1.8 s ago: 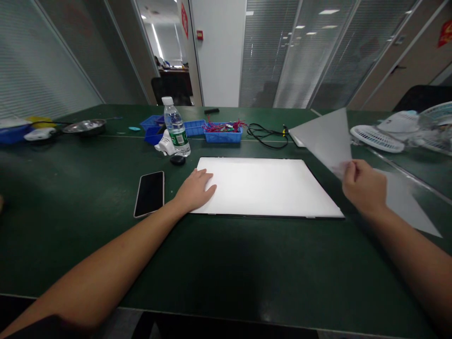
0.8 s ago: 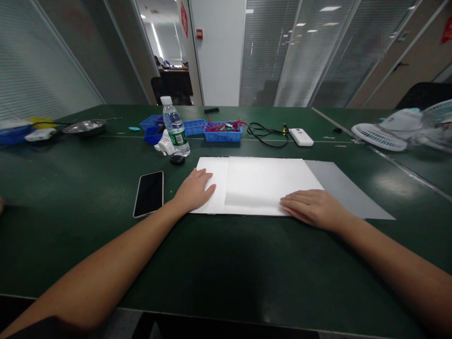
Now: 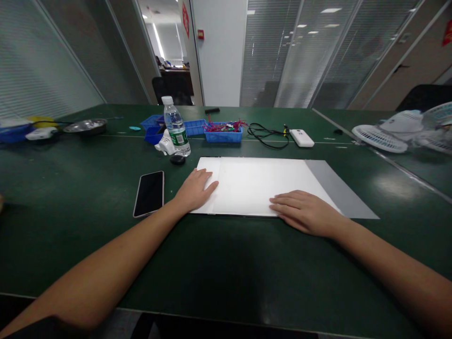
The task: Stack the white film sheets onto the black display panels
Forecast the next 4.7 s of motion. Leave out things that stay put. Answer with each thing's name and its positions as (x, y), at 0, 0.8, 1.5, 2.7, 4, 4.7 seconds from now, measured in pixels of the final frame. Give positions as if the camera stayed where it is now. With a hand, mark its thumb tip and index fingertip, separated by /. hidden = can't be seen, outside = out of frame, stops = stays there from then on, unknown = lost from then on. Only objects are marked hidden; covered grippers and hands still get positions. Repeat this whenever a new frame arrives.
translucent film sheet: (282, 186) (265, 186) (259, 187) (257, 186) (259, 185) (265, 181)
left hand: (217, 182)/(212, 175) (214, 186)/(214, 177) (203, 186)/(212, 174) (205, 182)/(208, 174) stops
right hand: (284, 215)/(268, 210) (307, 192)/(296, 185) (305, 191)/(296, 187) (301, 196)/(291, 189) (310, 181)/(312, 174) (335, 172)/(332, 164)

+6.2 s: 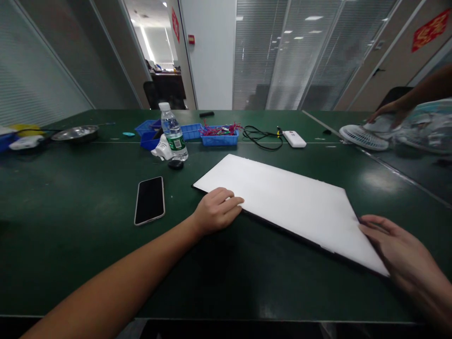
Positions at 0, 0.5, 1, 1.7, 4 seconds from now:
black display panel: (286, 207) (341, 235) (362, 235) (368, 238) (265, 206)
translucent film sheet: (290, 202) (351, 228) (381, 221) (390, 218) hidden
left hand: (242, 206)/(240, 210) (293, 199)/(287, 201) (328, 186)/(327, 187) (333, 187)/(333, 190) (248, 249)/(248, 203)

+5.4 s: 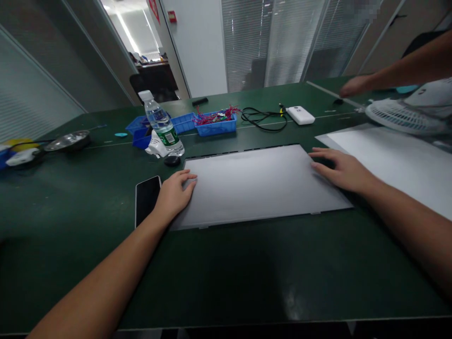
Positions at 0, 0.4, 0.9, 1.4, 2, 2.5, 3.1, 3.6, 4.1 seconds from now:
frosted white film sheet: (399, 169) (399, 169) (399, 169) (399, 169) (419, 170) (419, 169) (326, 170) (286, 180) (282, 178)
left hand: (194, 182)/(196, 177) (196, 182)/(194, 171) (189, 180)/(187, 168) (193, 185)/(190, 168) (195, 182)/(191, 169) (195, 182)/(191, 170) (196, 183)/(192, 171) stops
right hand: (313, 163)/(307, 156) (305, 170)/(301, 158) (303, 169)/(301, 157) (305, 167)/(305, 157) (345, 154)/(372, 156) (354, 154)/(371, 152) (291, 177)/(287, 160) (279, 198)/(268, 183) (300, 171)/(299, 164)

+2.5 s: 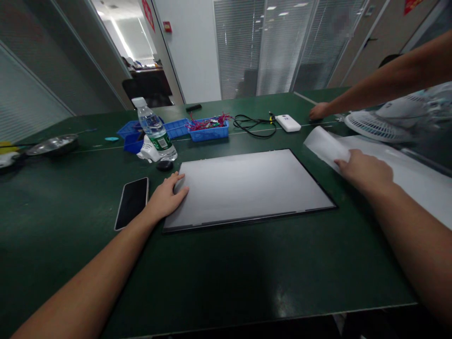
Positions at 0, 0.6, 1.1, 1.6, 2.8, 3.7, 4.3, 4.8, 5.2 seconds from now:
frosted white film sheet: (385, 173) (305, 174) (271, 183) (270, 183) (243, 188) stops
right hand: (334, 160)/(349, 158) (278, 181)/(275, 166) (267, 201)/(257, 187) (287, 175)/(286, 169) (284, 180)/(279, 167) (300, 164)/(299, 157) (329, 161)/(336, 160) (328, 162)/(337, 159) (330, 158)/(337, 151)

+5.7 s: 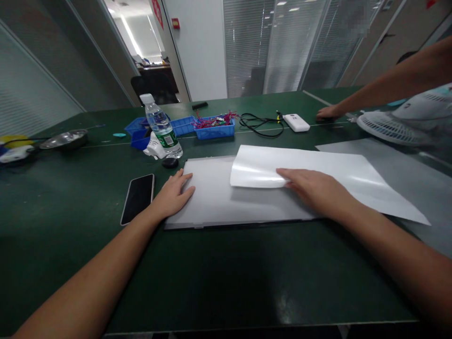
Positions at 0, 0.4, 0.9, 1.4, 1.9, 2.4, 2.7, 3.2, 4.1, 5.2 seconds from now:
glossy white film sheet: (318, 179) (297, 186) (285, 186) (278, 186) (251, 189) stops
right hand: (289, 184)/(277, 171) (275, 210)/(260, 205) (277, 206)/(262, 192) (301, 173)/(301, 175) (283, 187)/(276, 175) (292, 179)/(289, 175) (292, 179)/(291, 169) (295, 179)/(294, 173) (293, 179)/(292, 175) (343, 164)/(346, 169)

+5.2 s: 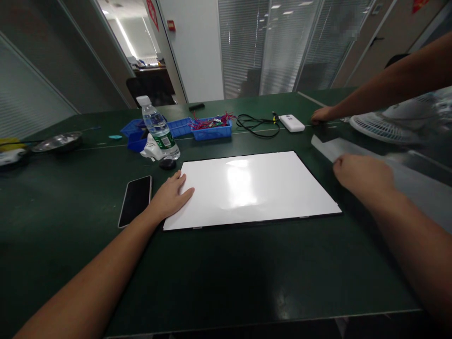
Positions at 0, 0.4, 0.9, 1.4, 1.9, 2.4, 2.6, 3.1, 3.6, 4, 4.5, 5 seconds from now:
translucent film sheet: (388, 179) (318, 182) (281, 178) (278, 179) (261, 183) (250, 187) (247, 187) stops
right hand: (337, 163)/(339, 168) (282, 191)/(274, 190) (267, 204)/(254, 192) (303, 170)/(305, 164) (282, 183)/(281, 176) (276, 190)/(272, 185) (274, 191)/(270, 188) (274, 192)/(268, 182) (275, 196)/(267, 178) (278, 194)/(272, 175) (278, 193)/(272, 176) (289, 176)/(298, 165)

